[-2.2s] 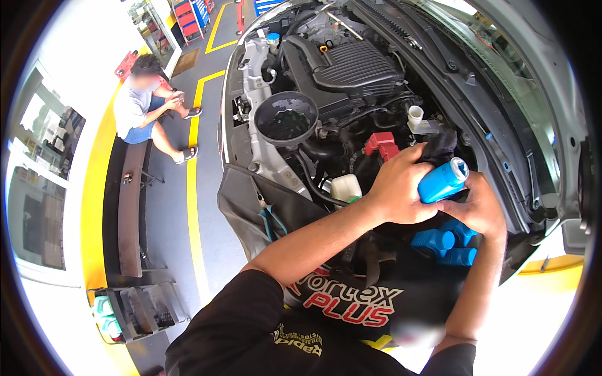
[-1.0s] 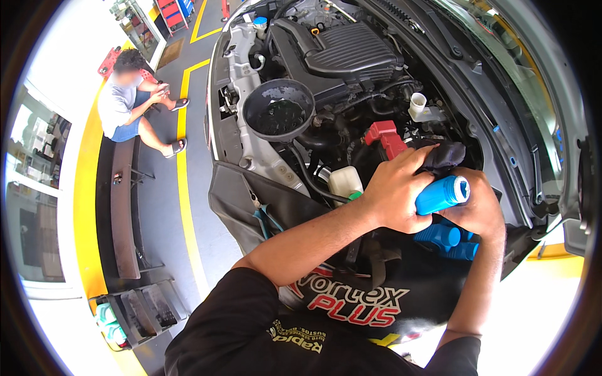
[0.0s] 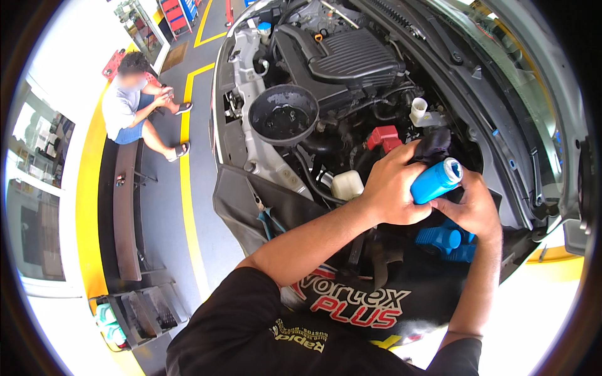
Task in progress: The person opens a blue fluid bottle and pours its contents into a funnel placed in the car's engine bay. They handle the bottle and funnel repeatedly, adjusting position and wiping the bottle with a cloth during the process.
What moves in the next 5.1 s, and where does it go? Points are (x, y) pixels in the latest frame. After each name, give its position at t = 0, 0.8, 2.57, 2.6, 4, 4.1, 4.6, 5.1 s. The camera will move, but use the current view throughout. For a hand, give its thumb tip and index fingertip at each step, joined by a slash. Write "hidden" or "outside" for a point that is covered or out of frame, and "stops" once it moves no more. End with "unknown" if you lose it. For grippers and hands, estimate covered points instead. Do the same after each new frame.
blue fluid bottle: (435, 182) (429, 160) (493, 151) (495, 151) (501, 148) (500, 148) (496, 148) (490, 148)
black cloth: (433, 144) (409, 122) (438, 184) (438, 183) (441, 181) (440, 181) (440, 177) (439, 175)
left hand: (427, 202)/(430, 171) (430, 182)/(418, 147) (416, 209)/(419, 203) (415, 207)/(418, 201) (424, 212)/(421, 200) (425, 211)/(421, 200) (426, 208)/(421, 198) (426, 206)/(419, 196)
right hand: (434, 204)/(441, 175) (404, 189)/(447, 134) (479, 173)/(494, 124) (483, 174)/(498, 125) (483, 162)/(515, 132) (482, 162)/(514, 132) (478, 164)/(508, 130) (471, 166)/(500, 128)

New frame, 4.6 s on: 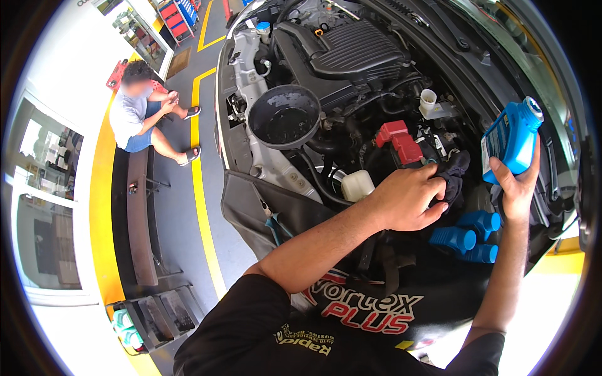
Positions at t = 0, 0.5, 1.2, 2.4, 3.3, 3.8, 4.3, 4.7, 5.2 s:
blue fluid bottle: (511, 141) (504, 141) (501, 143) (499, 142) (498, 142) (490, 151) (463, 162) (452, 162) (450, 160)
black cloth: (453, 175) (452, 172) (452, 173) hidden (454, 176) (436, 137) (429, 128) (429, 130) (434, 132)
right hand: (493, 160)/(522, 121) (486, 162)/(515, 119) (480, 165)/(510, 119) (478, 165)/(510, 119) (477, 166)/(511, 118) (465, 175)/(501, 121) (428, 186)/(466, 138) (434, 182)/(459, 138) (426, 189)/(455, 141)

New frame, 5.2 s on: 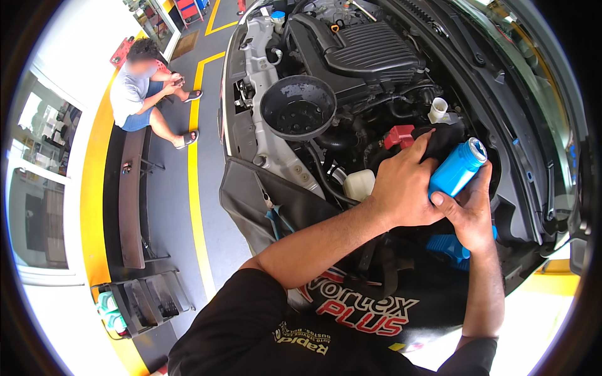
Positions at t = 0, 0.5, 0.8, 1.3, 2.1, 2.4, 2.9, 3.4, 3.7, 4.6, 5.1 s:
blue fluid bottle: (457, 169) (457, 170) (458, 170) (456, 171) (456, 171) (456, 171) (460, 181) (475, 192) (477, 180) (477, 185) (480, 189)
black cloth: (444, 140) (444, 139) (443, 137) (443, 138) (443, 140) (443, 140) (451, 142) (459, 131) (454, 118) (456, 127) (461, 130)
left hand: (441, 197)/(432, 168) (441, 197)/(431, 168) (441, 199)/(430, 168) (438, 195)/(431, 166) (437, 196)/(432, 167) (438, 196)/(432, 167) (449, 208)/(440, 175) (447, 222)/(438, 178) (446, 212)/(434, 165) (449, 217)/(438, 171) (449, 218)/(440, 174)
right hand: (433, 195)/(464, 151) (433, 199)/(467, 151) (434, 197)/(469, 152) (431, 199)/(466, 152) (429, 200)/(466, 153) (430, 201)/(467, 153) (473, 169)/(469, 149) (355, 143)/(345, 127) (334, 148)/(326, 135) (334, 149)/(331, 137) (332, 148)/(333, 140)

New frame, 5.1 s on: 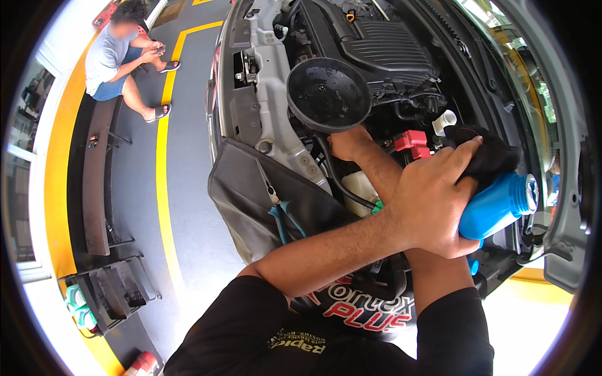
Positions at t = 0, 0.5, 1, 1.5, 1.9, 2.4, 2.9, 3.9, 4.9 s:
blue fluid bottle: (497, 207) (497, 205) (498, 211) (494, 203) (481, 204) (470, 199) (495, 196) (498, 190) (500, 191)
black cloth: (488, 154) (488, 152) (489, 157) (486, 153) (475, 161) (460, 159) (469, 173) (466, 225) (468, 223)
left hand: (466, 228)/(465, 189) (465, 228)/(464, 189) (467, 234)/(465, 192) (466, 229)/(466, 188) (458, 228)/(460, 190) (449, 216)/(448, 181) (456, 216)/(455, 198) (441, 246)/(440, 231) (443, 249)/(439, 233)
right hand: (328, 140)/(329, 130) (333, 143)/(334, 129) (329, 132)/(322, 108) (421, 194)/(425, 161) (492, 227)/(496, 190) (446, 219)/(472, 177) (488, 207)/(504, 173) (483, 205)/(506, 174) (502, 205)/(504, 168)

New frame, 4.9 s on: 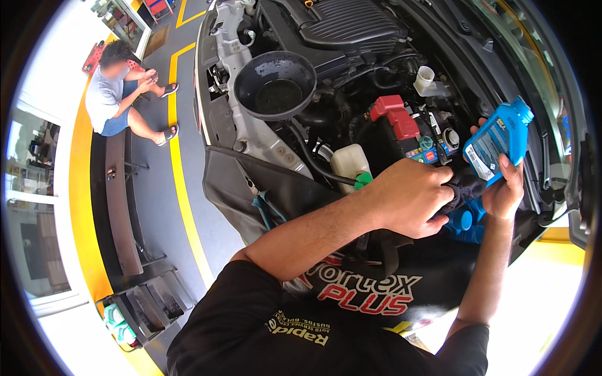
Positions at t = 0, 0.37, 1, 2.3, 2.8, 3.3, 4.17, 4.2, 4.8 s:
blue fluid bottle: (498, 143) (497, 139) (508, 139) (450, 99) (445, 93) (445, 92) (445, 95) (446, 95) (458, 89)
black cloth: (464, 186) (464, 184) (459, 199) (456, 194) (458, 196) (458, 196) (457, 196) (457, 196) (455, 189)
right hand: (501, 159)/(499, 116) (487, 163)/(496, 112) (494, 157)/(516, 122) (444, 122)/(457, 94) (441, 116)/(454, 92) (445, 118)/(455, 91) (442, 119)/(452, 95) (441, 119)/(452, 94) (446, 108)/(464, 82)

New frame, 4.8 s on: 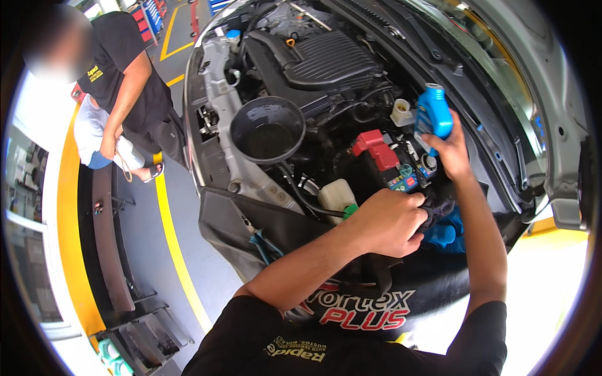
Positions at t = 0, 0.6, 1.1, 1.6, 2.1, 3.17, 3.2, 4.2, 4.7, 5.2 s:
blue fluid bottle: (433, 117) (477, 143) (481, 132) (483, 131) (474, 158) (483, 176) (483, 175) (493, 179) (475, 172) (471, 175)
black cloth: (436, 209) (432, 195) (407, 193) (274, 269) (392, 251) (421, 297) (421, 297) (443, 285) (424, 294) (419, 297)
blue bottle cap: hidden hidden (380, 223) (244, 293) (353, 259) hidden hidden hidden hidden hidden
left hand: (417, 236)/(407, 225) (416, 220)/(405, 212) (391, 225)/(384, 220) (270, 285)/(258, 287) (372, 276)/(360, 268) (387, 309)/(383, 297) (387, 309)/(383, 297) (406, 309)/(407, 298) (389, 308)/(389, 295) (386, 307)/(383, 296)
right hand: (423, 136)/(438, 108) (460, 167)/(483, 128) (464, 156)/(492, 119) (466, 151)/(491, 105) (454, 168)/(485, 150) (469, 180)/(494, 159) (469, 179)/(494, 159) (497, 188)/(501, 179) (455, 183)/(486, 150) (451, 187)/(482, 155)

